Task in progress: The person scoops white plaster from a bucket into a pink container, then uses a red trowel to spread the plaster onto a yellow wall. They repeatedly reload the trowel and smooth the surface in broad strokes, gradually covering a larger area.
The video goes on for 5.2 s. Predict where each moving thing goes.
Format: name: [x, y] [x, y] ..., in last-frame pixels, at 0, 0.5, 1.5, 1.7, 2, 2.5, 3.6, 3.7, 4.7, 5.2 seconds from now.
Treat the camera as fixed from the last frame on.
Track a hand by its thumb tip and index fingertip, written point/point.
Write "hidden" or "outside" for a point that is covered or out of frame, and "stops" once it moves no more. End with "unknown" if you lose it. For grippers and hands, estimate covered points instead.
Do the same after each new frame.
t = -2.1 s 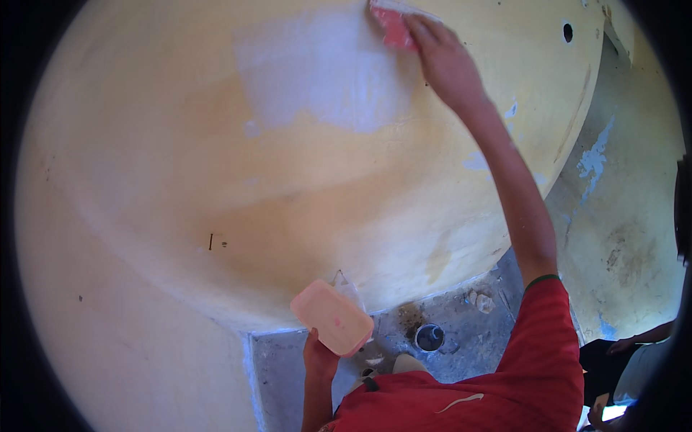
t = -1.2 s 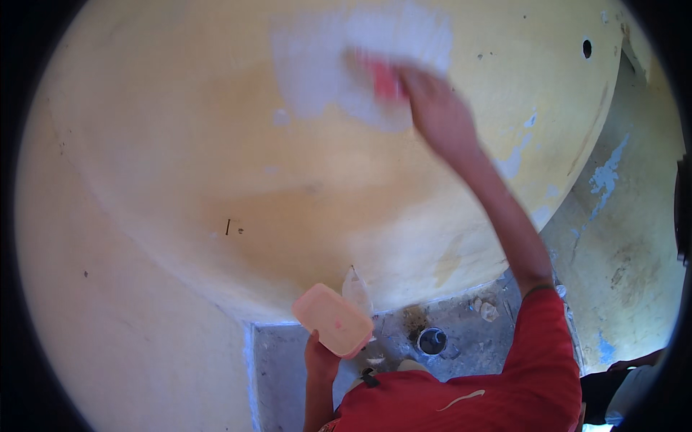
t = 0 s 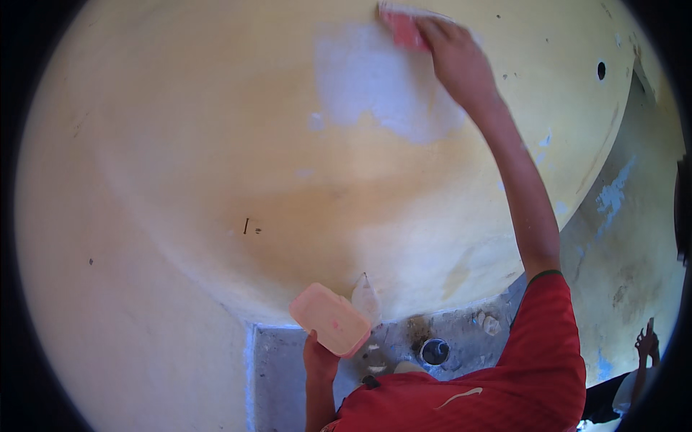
pink plastic container: [330, 320] [340, 318] [391, 305] [418, 306] [429, 315] [424, 321] [384, 316] [384, 317] [385, 313] [393, 313]
red plastic trowel: [411, 27] [452, 40] [456, 250] [455, 296] [461, 304] [459, 262] [421, 315] [421, 316] [460, 277] [491, 75]
left hand: [313, 332]/[323, 318] [325, 330]/[334, 316] [370, 312]/[376, 302] [394, 312]/[404, 303] [406, 326]/[418, 311] [410, 328]/[390, 318] [378, 314]/[352, 302] [377, 314]/[353, 304] [366, 314]/[360, 307] [375, 316]/[371, 307]
right hand: [436, 61]/[417, 36] [471, 75]/[456, 49] [457, 268]/[453, 261] [446, 304]/[443, 286] [453, 308]/[449, 291] [472, 260]/[469, 250] [424, 304]/[424, 298] [423, 306]/[423, 300] [471, 267]/[457, 259] [505, 107]/[493, 76]

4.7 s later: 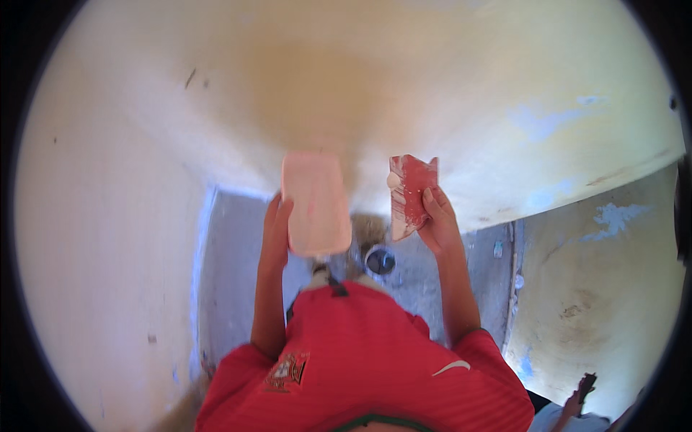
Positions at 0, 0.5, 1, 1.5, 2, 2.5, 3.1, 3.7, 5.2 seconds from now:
pink plastic container: [316, 204] [325, 207] [324, 212] [317, 220] [314, 222] [316, 223] [314, 223] [312, 223] [317, 221]
red plastic trowel: [412, 193] outside hidden outside outside [449, 47] outside [464, 3] [426, 39]
left hand: [289, 200]/[292, 190] [299, 205]/[304, 192] [297, 208]/[302, 198] [294, 214]/[299, 204] stops
right hand: [429, 187]/[417, 171] [544, 18]/outside unknown

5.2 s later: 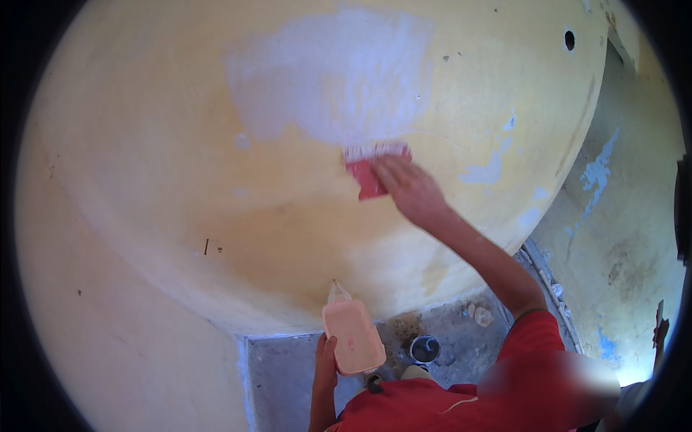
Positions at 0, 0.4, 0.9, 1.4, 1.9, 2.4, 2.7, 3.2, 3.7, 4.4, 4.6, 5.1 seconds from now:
pink plastic container: [354, 336] [347, 338] [350, 335] [347, 338] [347, 336] [340, 318] [349, 319] [356, 320] [371, 323] [416, 325] [409, 328] [381, 324]
red plastic trowel: [375, 168] [369, 54] outside [357, 123] [349, 226] [374, 281] [365, 305] [361, 326] [404, 304] [464, 163] [451, 43] [425, 128]
left hand: [332, 339]/[336, 331] [329, 339]/[333, 332] [329, 338]/[331, 330] [328, 339]/[330, 331] [326, 339]/[325, 331] [321, 330]/[314, 313] [339, 333]/[325, 313] [347, 340]/[333, 319] [358, 336]/[345, 320] [402, 347]/[390, 326] [396, 348]/[384, 329] [364, 343]/[357, 323]
right hand: [396, 173]/[377, 155] [401, 79]/[382, 53] [400, 29]/[384, 6] [386, 142]/[367, 118] [366, 235]/[359, 222] [387, 278]/[382, 276] [376, 312]/[383, 305] [369, 328]/[377, 324] [414, 296]/[410, 298] [482, 166]/[467, 158] [472, 78]/[467, 54] [445, 140]/[430, 114]

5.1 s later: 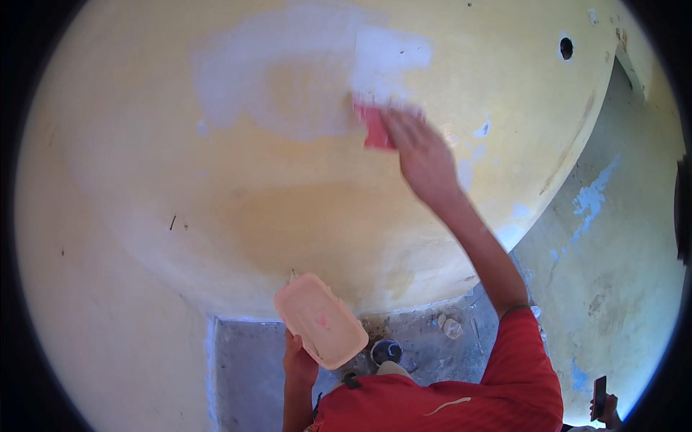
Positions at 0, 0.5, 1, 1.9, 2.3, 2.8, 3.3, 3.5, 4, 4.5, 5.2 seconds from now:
red plastic trowel: [384, 123] [376, 157] [389, 154] [404, 53] [390, 149] [388, 167] [406, 146] [413, 129] [398, 176] [366, 181] [362, 72]
left hand: [298, 336]/[300, 315] [300, 333]/[304, 314] [302, 330]/[308, 311] [289, 329]/[301, 313] [294, 330]/[300, 314] [295, 330]/[301, 315] [294, 328]/[305, 316] [297, 329]/[306, 315] [295, 332]/[308, 318] [287, 335]/[303, 323] [282, 336]/[299, 325]
right hand: [406, 139]/[391, 109] [396, 157]/[381, 135] [406, 167]/[392, 138] [428, 81]/[411, 51] [410, 164]/[394, 139] [412, 174]/[397, 151] [429, 158]/[414, 133] [437, 143]/[420, 118] [416, 181]/[401, 158] [379, 191]/[369, 166] [385, 103]/[373, 71]

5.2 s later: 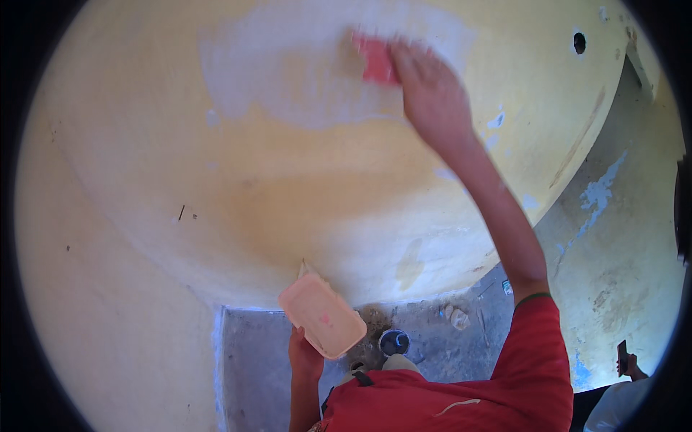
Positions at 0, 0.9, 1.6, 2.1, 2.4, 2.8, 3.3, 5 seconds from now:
pink plastic container: [322, 315] [322, 312] [325, 300] [357, 322] [371, 330] [372, 308] [366, 315] [398, 295]
red plastic trowel: [385, 58] [376, 169] [377, 197] [383, 266] [402, 295] [414, 301] [420, 285] [452, 229]
left hand: [296, 326]/[312, 315] [298, 324]/[313, 312] [299, 315]/[304, 296] [328, 310]/[344, 304] [331, 306]/[357, 304] [353, 337]/[352, 317] [371, 331]/[343, 320] [386, 313]/[374, 292]
right hand: [408, 90]/[396, 58] [392, 177]/[381, 152] [386, 205]/[385, 202] [397, 253]/[378, 251] [413, 280]/[393, 272] [432, 298]/[420, 284] [428, 282]/[424, 274] [464, 226]/[451, 218]

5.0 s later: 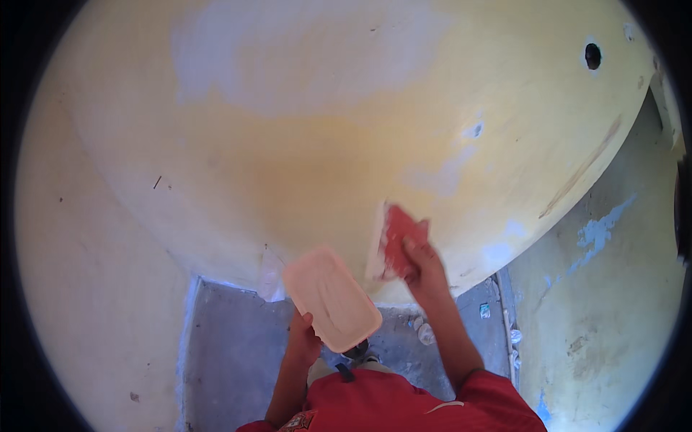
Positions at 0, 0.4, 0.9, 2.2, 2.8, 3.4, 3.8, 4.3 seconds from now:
pink plastic container: [332, 299] [339, 305] [309, 312] [313, 319] [308, 316] stops
red plastic trowel: [397, 242] [416, 43] [413, 13] [435, 22] [399, 72] [424, 126] [443, 66] [452, 31]
left hand: [309, 314]/[313, 291] [319, 318]/[325, 298] [287, 328]/[295, 306] [292, 332]/[302, 311] [288, 327]/[299, 307] [286, 329]/[295, 310] [287, 325]/[297, 306] [284, 327]/[291, 308]
right hand: [409, 242]/[400, 230] [432, 73]/[424, 37] [441, 50]/[423, 14] [461, 58]/[448, 27] [419, 97]/[408, 66] [440, 144]/[431, 116] [452, 107]/[445, 69] [472, 70]/[459, 38]

